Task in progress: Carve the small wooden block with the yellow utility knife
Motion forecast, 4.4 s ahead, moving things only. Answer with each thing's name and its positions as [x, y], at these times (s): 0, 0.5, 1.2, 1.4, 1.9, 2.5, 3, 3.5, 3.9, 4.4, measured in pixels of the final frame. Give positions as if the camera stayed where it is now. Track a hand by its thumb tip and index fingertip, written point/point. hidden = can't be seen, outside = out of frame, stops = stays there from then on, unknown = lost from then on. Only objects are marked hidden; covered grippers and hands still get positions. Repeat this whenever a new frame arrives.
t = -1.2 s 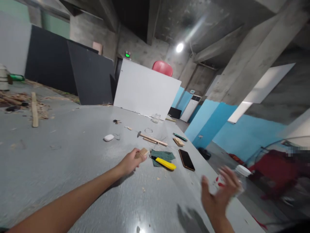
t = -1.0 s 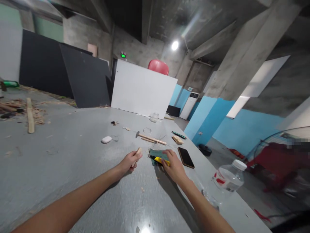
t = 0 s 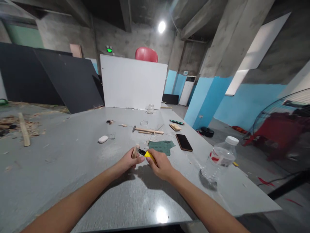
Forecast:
right hand: [147, 158]/[145, 156] [145, 161]/[142, 159] [145, 158]/[144, 154] [144, 160]/[144, 159] [146, 161]/[144, 156] [144, 159]/[144, 157] [143, 164]/[143, 164] [145, 159]/[146, 156] [145, 156]/[147, 153] [148, 154]/[149, 151]

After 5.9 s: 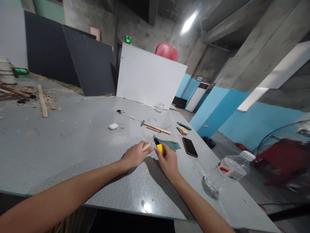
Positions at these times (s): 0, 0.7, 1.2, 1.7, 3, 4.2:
yellow utility knife: [160, 147] [164, 152] [173, 155] [173, 152] [183, 160] [183, 160]
smartphone: [190, 147] [190, 147] [190, 147] [190, 147] hidden [152, 150]
right hand: [158, 147]/[159, 146] [154, 155]/[153, 155] [154, 159]/[155, 162] [154, 154]/[155, 154] unknown

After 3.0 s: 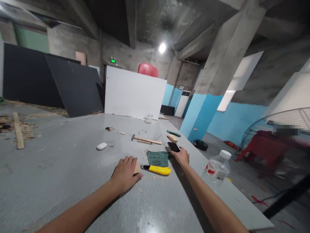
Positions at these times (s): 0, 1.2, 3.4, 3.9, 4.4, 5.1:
smartphone: hidden [142, 165] [140, 168] [140, 168] [141, 169] [167, 151]
left hand: [141, 173]/[139, 161] [139, 156]/[142, 157] unknown

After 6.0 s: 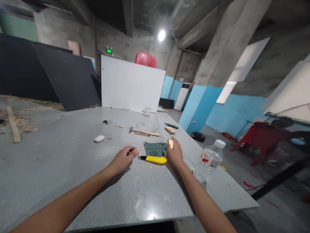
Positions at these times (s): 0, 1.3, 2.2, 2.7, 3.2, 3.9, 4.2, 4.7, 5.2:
small wooden block: [133, 151] [130, 148] [133, 154] [136, 158] [131, 149] [133, 153] [134, 151] [135, 149] [137, 151]
yellow utility knife: [154, 159] [140, 152] [143, 160] [149, 145] [145, 153] [146, 154] [147, 152] [150, 151] [145, 158]
left hand: [139, 150]/[138, 151] [141, 152]/[134, 150] [142, 159]/[136, 155] [143, 162]/[137, 162] [136, 157]/[134, 150] [139, 159]/[136, 154] [139, 156]/[136, 155] [140, 154]/[137, 155] [140, 157]/[138, 155]

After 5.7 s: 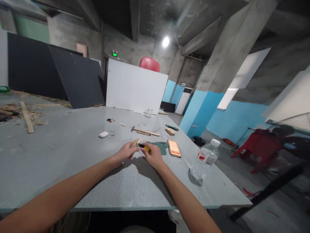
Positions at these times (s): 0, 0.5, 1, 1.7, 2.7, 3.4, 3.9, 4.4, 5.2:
small wooden block: [136, 143] [141, 150] [137, 143] [137, 145] [141, 149] [139, 147] [138, 146] [139, 150] [139, 147]
yellow utility knife: [146, 148] [154, 142] [149, 146] [146, 151] [151, 143] [149, 149] [148, 151] [154, 142] [149, 147]
left hand: [139, 148]/[137, 148] [146, 159]/[144, 151] [143, 147]/[139, 147] [142, 150]/[141, 148] [146, 156]/[144, 148] [144, 148]/[142, 152] [143, 152]/[140, 150] [145, 159]/[143, 150] [143, 152]/[141, 149]
right hand: [140, 148]/[139, 146] [153, 142]/[151, 141] [146, 146]/[145, 145] [141, 151]/[140, 149] [148, 143]/[147, 143] [145, 148]/[144, 149] [143, 151]/[142, 151] [152, 141]/[151, 140] [146, 146]/[145, 149]

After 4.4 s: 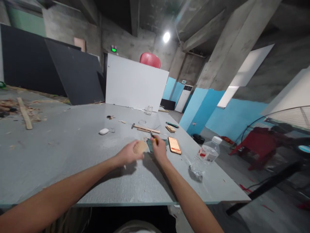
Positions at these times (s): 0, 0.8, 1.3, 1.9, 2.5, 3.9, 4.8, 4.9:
small wooden block: [140, 148] [140, 145] [139, 144] [137, 144] [137, 142] [138, 144] [148, 159] [145, 156]
yellow utility knife: [155, 140] [150, 144] [148, 147] [148, 146] [148, 146] [147, 150] [155, 142] [155, 143]
left hand: [146, 157]/[144, 148] [144, 149]/[142, 147] [143, 147]/[141, 148] [142, 148]/[140, 146] [139, 147]/[135, 143] [141, 148]/[138, 147] [151, 167]/[147, 159] [149, 163]/[146, 157]
right hand: [153, 138]/[151, 138] [147, 144]/[146, 147] [143, 148]/[142, 150] [144, 146]/[143, 146] [145, 146]/[144, 145] [143, 149]/[142, 152] [152, 141]/[150, 142] [151, 142]/[149, 142]

